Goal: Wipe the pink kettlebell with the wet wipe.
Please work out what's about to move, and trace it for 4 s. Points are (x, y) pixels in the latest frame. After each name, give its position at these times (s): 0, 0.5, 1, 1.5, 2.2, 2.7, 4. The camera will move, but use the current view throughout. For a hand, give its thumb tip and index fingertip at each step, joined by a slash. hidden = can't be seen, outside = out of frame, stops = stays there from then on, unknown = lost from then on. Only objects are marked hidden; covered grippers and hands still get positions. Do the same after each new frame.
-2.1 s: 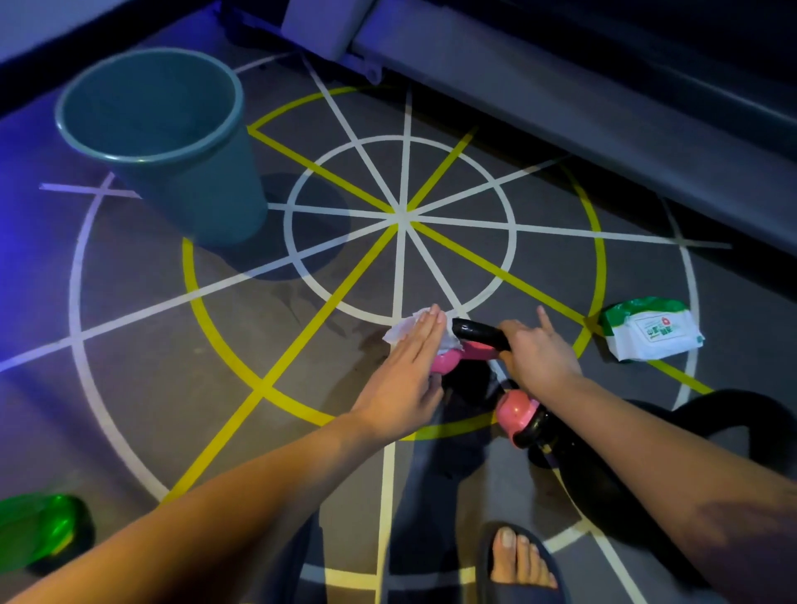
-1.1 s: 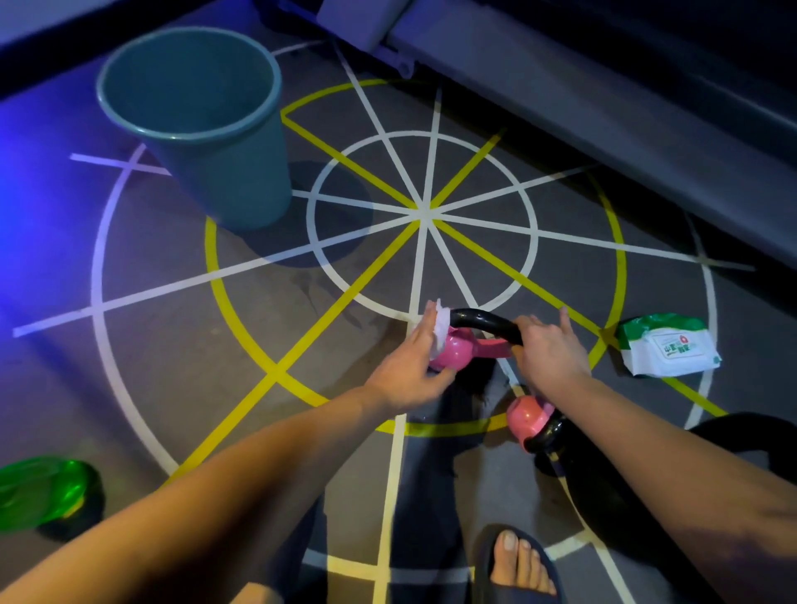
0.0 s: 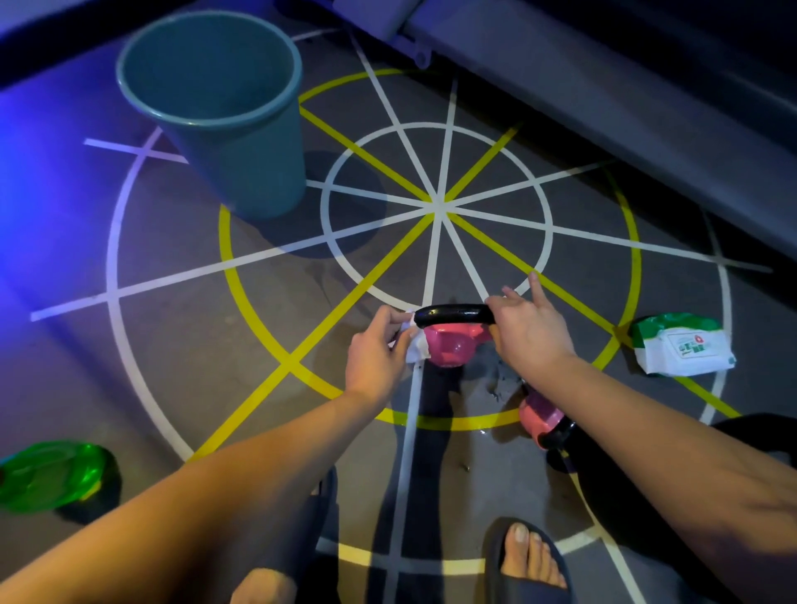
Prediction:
white wet wipe: (415, 341) (407, 337) (405, 322) (407, 338) (410, 340) (411, 338) (437, 307)
left hand: (414, 330)/(408, 331) (393, 338)/(416, 322) (397, 344)/(414, 308) (402, 334)/(414, 319) (401, 344)/(422, 347) (392, 344)/(412, 338) (432, 329)/(445, 304)
right hand: (501, 319)/(494, 305) (498, 323)/(493, 310) (501, 322)/(493, 307) (500, 325)/(494, 312) (498, 324)/(493, 310) (500, 321)/(492, 310) (469, 341)/(491, 267)

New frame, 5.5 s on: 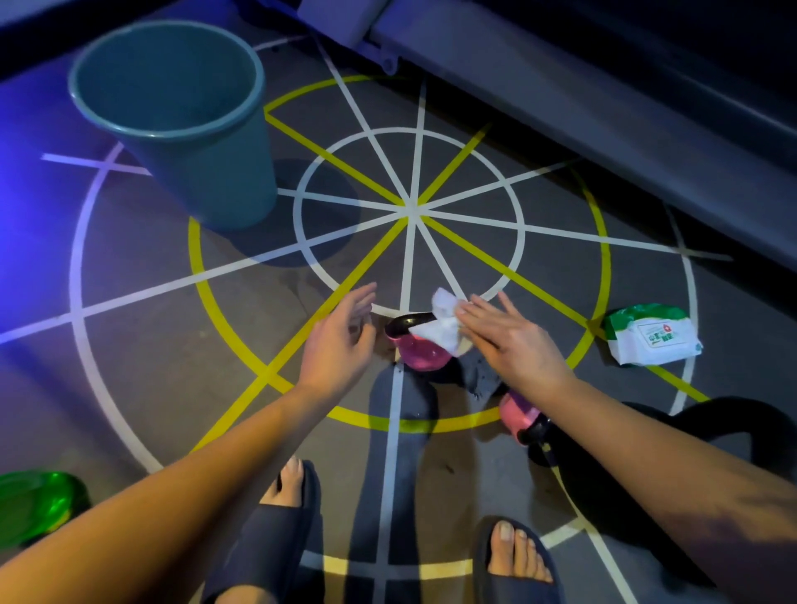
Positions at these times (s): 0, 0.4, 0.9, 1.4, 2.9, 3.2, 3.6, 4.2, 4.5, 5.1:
pink kettlebell with black handle: (421, 345) (419, 350) (430, 344) (417, 343) (381, 336) (389, 334) (391, 331) (426, 341) (419, 343) (413, 341)
white wet wipe: (442, 324) (421, 325) (469, 324) (435, 321) (407, 312) (417, 337) (416, 326) (440, 337) (453, 342) (444, 359)
left hand: (365, 324)/(375, 285) (401, 340)/(403, 311) (429, 335)/(424, 311) (408, 340)/(401, 326) (346, 346)/(341, 331) (347, 346)/(346, 329) (351, 338)/(349, 323) (420, 319)/(422, 302) (420, 325)/(421, 306) (410, 318)/(425, 292)
right hand: (469, 331)/(461, 308) (451, 337)/(432, 304) (510, 344)/(484, 313) (494, 339)/(443, 296) (419, 318)/(416, 285) (432, 337)/(422, 311) (444, 315)/(431, 298) (454, 316)/(435, 294) (476, 317)/(448, 304) (463, 328)/(441, 316)

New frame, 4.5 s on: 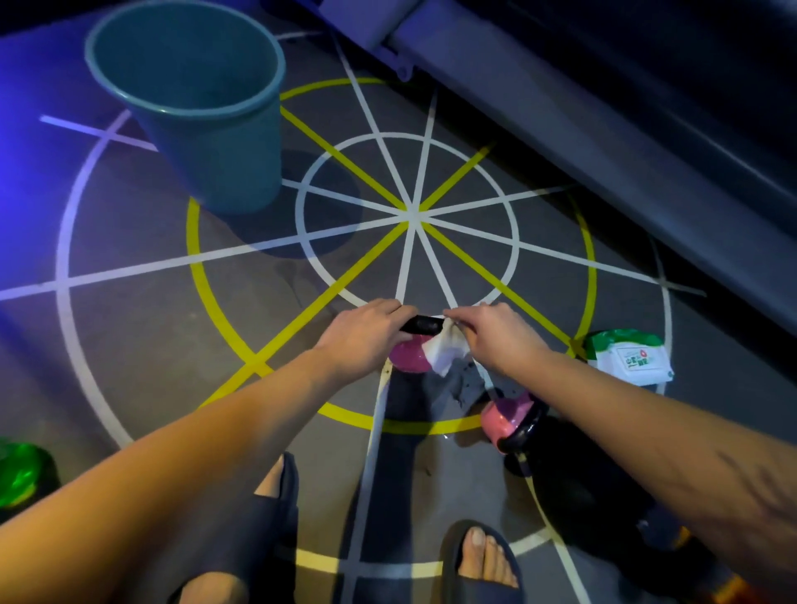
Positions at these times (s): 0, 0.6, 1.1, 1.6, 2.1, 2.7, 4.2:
white wet wipe: (445, 347) (435, 363) (447, 351) (486, 326) (451, 369) (432, 352) (423, 362)
left hand: (415, 328)/(418, 309) (405, 320)/(422, 296) (401, 315)/(398, 304) (400, 307)/(397, 283) (438, 308)/(421, 292) (434, 313)/(424, 279) (432, 314)/(427, 279)
right hand: (470, 324)/(443, 310) (456, 335)/(436, 320) (476, 340)/(456, 330) (517, 318)/(502, 312) (447, 366)/(435, 352) (430, 378)/(410, 370) (418, 387)/(398, 363)

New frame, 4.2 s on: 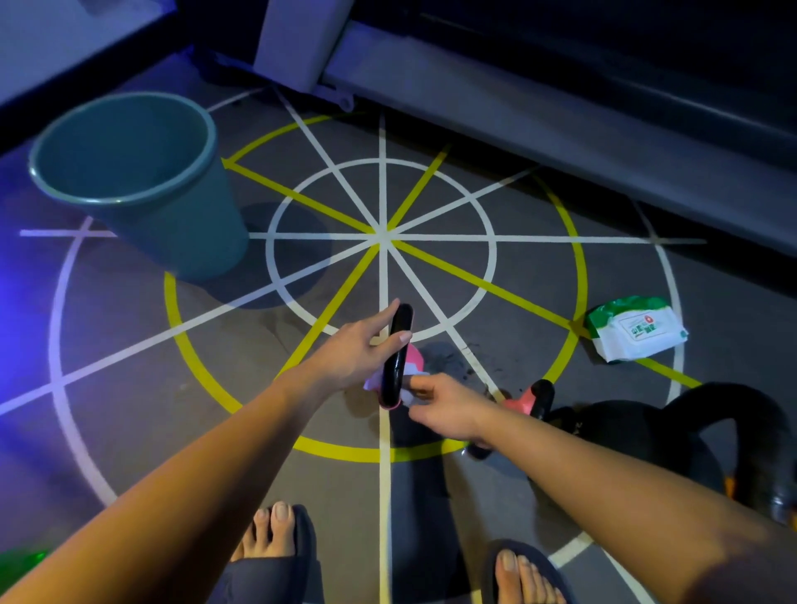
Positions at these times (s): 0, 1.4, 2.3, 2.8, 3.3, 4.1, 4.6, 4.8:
white wet wipe: (410, 382) (409, 380) (420, 341) (414, 350) (409, 360) (418, 333) stops
left hand: (406, 332)/(397, 297) (410, 331)/(400, 298) (412, 334)/(402, 301) (412, 339)/(403, 305) (410, 352)/(404, 308) (391, 317)/(394, 321) (424, 334)/(399, 319) (416, 356)/(405, 341)
right hand: (409, 410)/(385, 389) (403, 382)/(387, 376) (433, 342)/(419, 332) (426, 358)/(414, 348) (419, 371)/(419, 359) (421, 349)/(418, 328) (427, 331)/(431, 334) (422, 335)/(429, 339)

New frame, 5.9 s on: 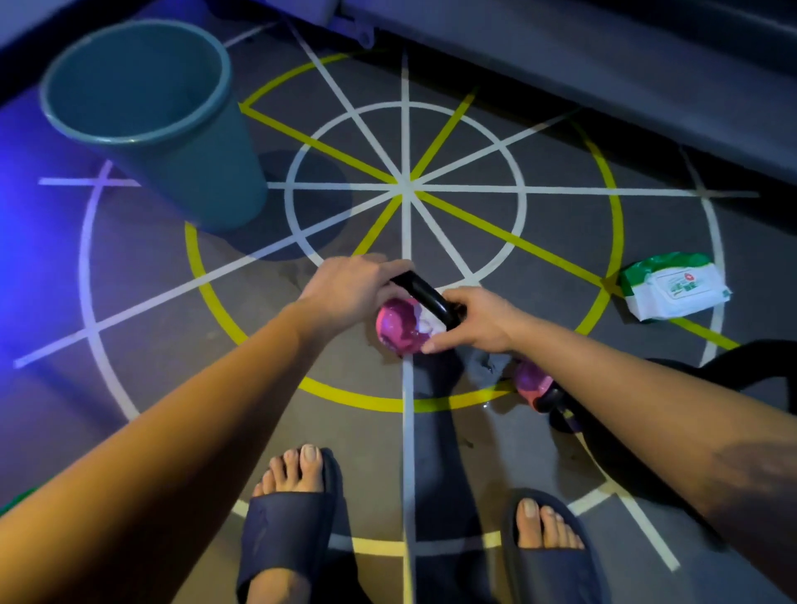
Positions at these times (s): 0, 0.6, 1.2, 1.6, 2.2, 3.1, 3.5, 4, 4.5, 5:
white wet wipe: (430, 323) (401, 353) (432, 337) (394, 345) (393, 345) (392, 340) (395, 346) (389, 358) (394, 356) (391, 349)
left hand: (411, 285)/(410, 270) (410, 308)/(419, 272) (415, 304)/(416, 266) stops
right hand: (423, 350)/(437, 326) (433, 360)/(439, 367) (439, 352)/(420, 335) (422, 353)/(404, 352) (455, 344)/(414, 342) (437, 331)/(420, 335) (434, 344)/(417, 347) (439, 347)/(421, 359) (435, 340)/(420, 351) (429, 354)/(415, 358)

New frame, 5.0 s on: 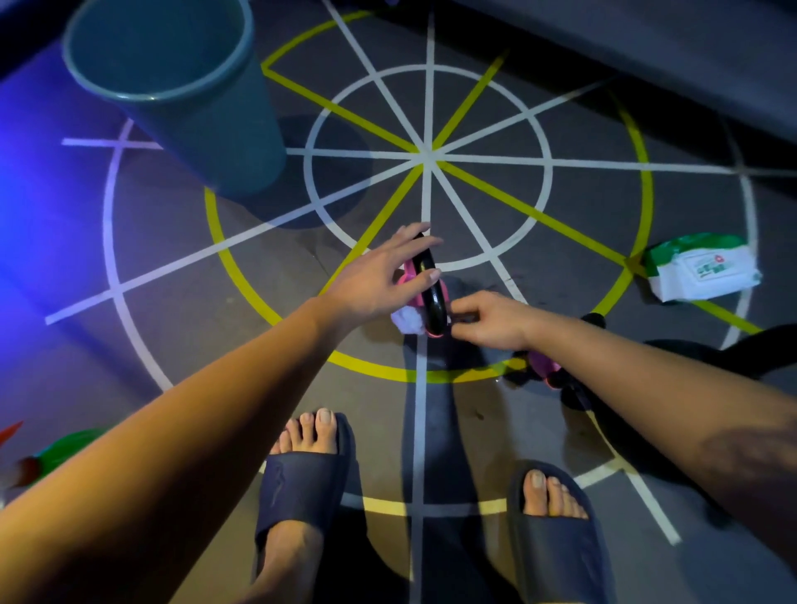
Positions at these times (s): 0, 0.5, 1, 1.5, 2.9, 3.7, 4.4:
pink kettlebell with black handle: (427, 290) (425, 292) (423, 294) (434, 287) (441, 284) stops
white wet wipe: (408, 319) (450, 310) (468, 286) (486, 254) (493, 258) (479, 281) (469, 273)
left hand: (438, 272)/(441, 241) (436, 271)/(440, 241) (431, 282)/(429, 237) (458, 258)/(406, 256) (474, 269)/(460, 247) (481, 260)/(456, 247) (467, 289)/(451, 226)
right hand: (446, 326)/(432, 329) (458, 312)/(442, 303) (484, 284)/(471, 277) (490, 280)/(494, 277) (502, 241)/(486, 251) (497, 256)/(506, 263) (471, 294)/(468, 264)

